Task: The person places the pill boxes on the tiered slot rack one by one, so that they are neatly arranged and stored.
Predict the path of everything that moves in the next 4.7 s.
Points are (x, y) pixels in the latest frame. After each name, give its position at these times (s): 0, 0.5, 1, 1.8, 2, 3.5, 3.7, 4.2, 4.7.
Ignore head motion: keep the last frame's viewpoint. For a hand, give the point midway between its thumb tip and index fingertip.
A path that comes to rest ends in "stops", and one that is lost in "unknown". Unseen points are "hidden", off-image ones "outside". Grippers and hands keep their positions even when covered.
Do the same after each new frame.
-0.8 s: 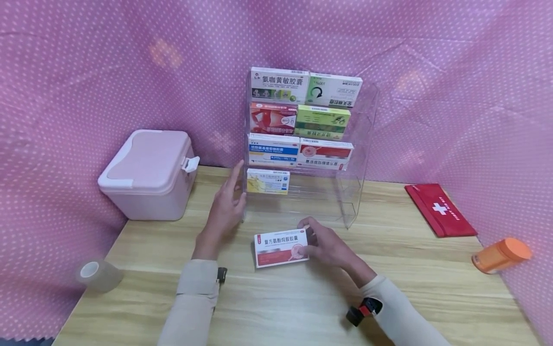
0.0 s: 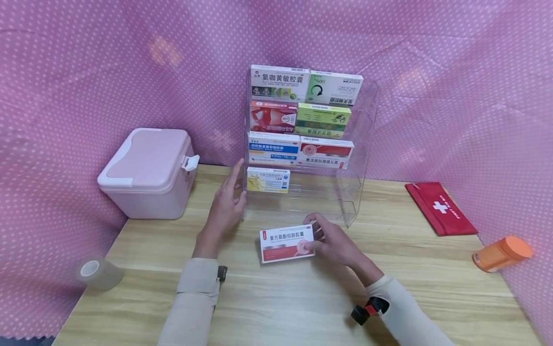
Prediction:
white and red pill box: (287, 244) (298, 236) (312, 227) (331, 208) (334, 199) (338, 172) (336, 172) (328, 174) (321, 177)
right hand: (300, 235) (311, 229) (328, 222) (345, 206) (349, 198) (356, 173) (352, 173) (343, 171) (336, 172)

